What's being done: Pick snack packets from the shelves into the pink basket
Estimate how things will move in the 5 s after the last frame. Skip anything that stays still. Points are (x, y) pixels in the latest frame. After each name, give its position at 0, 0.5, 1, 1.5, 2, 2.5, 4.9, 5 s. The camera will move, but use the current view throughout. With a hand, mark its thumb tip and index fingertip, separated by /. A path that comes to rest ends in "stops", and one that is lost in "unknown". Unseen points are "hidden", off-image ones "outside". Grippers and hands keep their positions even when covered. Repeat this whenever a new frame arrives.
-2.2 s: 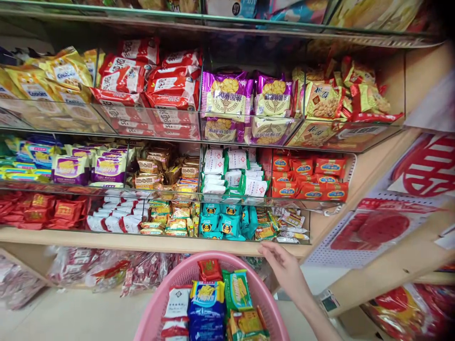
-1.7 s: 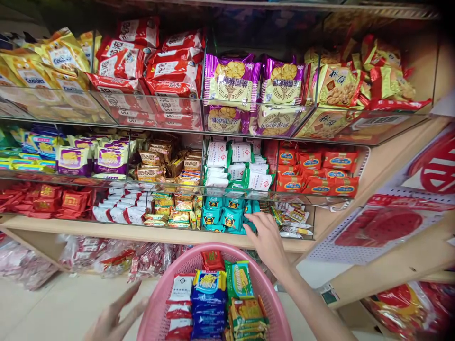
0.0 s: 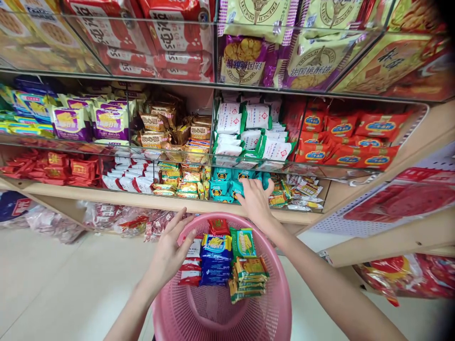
teal snack packet: (238, 190) (244, 184) (234, 251) (215, 313) (222, 308) (220, 306) (217, 309) (217, 309)
left hand: (194, 232)/(194, 218) (193, 233)/(193, 220) (225, 263)/(222, 236) (219, 295)/(218, 297) (227, 291)/(220, 294) (222, 298)/(216, 293) (214, 190)/(217, 179) (216, 191)/(217, 180)
right hand: (240, 192)/(238, 183) (244, 184)/(244, 176) (236, 254)/(235, 234) (235, 301)/(231, 268) (272, 293)/(266, 270) (266, 294)/(260, 275) unknown

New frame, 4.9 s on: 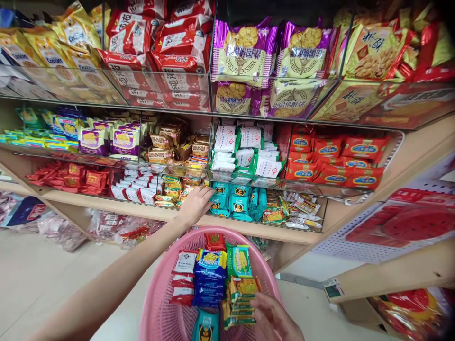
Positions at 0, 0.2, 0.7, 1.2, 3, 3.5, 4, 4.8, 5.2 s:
teal snack packet: (218, 202) (218, 202) (219, 201) (213, 248) (214, 324) (213, 307) stops
left hand: (212, 202)/(216, 193) (214, 204)/(216, 194) (215, 205)/(214, 198) (214, 249)/(211, 243) (210, 335)/(214, 322) (212, 205)/(215, 203) (221, 201)/(222, 194) (238, 206)/(236, 204) (223, 196)/(226, 191)

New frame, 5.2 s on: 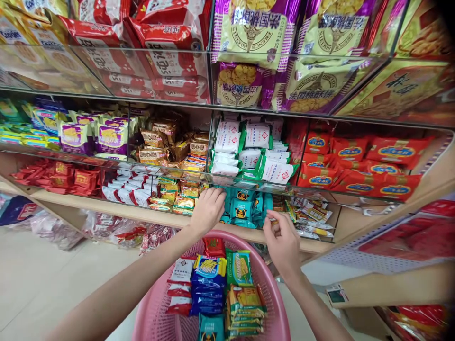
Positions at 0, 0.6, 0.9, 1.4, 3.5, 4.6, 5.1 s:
teal snack packet: hidden (222, 203) (224, 203) (220, 215) (210, 330) stops
left hand: (223, 202)/(227, 195) (219, 207)/(219, 202) (223, 206)/(221, 204) (221, 212)/(219, 214) (217, 204)/(223, 196) (212, 233)/(219, 225) (212, 233)/(217, 225)
right hand: (269, 221)/(266, 213) (245, 222)/(240, 215) (247, 225)/(241, 218) (233, 230)/(231, 218) outside (243, 209)/(240, 207) (243, 209)/(240, 206)

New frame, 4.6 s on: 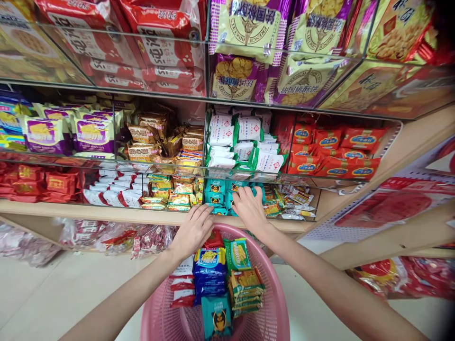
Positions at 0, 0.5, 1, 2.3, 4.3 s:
teal snack packet: (233, 201) (233, 201) (233, 201) (236, 204) (223, 304)
left hand: (211, 226)/(217, 217) (210, 226)/(215, 218) (210, 231)/(215, 223) (204, 232)/(211, 220) (215, 219)/(217, 214)
right hand: (238, 200)/(235, 199) (239, 200)/(235, 197) (239, 201)/(235, 199) (229, 210)/(231, 204) (231, 296)/(225, 292)

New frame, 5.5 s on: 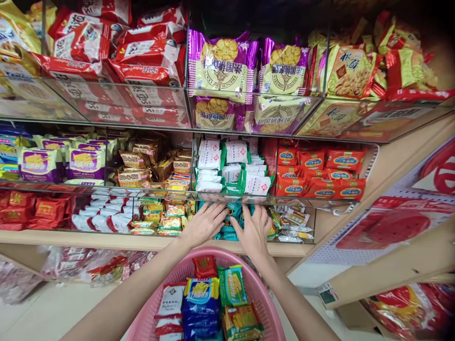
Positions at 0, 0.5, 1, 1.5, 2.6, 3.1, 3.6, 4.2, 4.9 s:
teal snack packet: hidden hidden (231, 223) (230, 224) outside outside outside stops
teal snack packet: hidden hidden hidden hidden (209, 220) (209, 220) (209, 220) (210, 220) (206, 312)
left hand: (224, 223)/(228, 212) (227, 227)/(235, 211) (226, 226)/(228, 220) (224, 228)/(228, 224) outside/(220, 327) outside/(222, 329) (207, 232)/(209, 221) (207, 218)/(210, 214) (205, 307)/(204, 283)
right hand: (234, 217)/(243, 204) (237, 219)/(242, 207) (242, 225)/(246, 209) (244, 224)/(247, 209) (246, 229)/(254, 211) (245, 230)/(254, 212) (247, 235)/(258, 215) (221, 244)/(216, 224) (216, 300)/(215, 282)

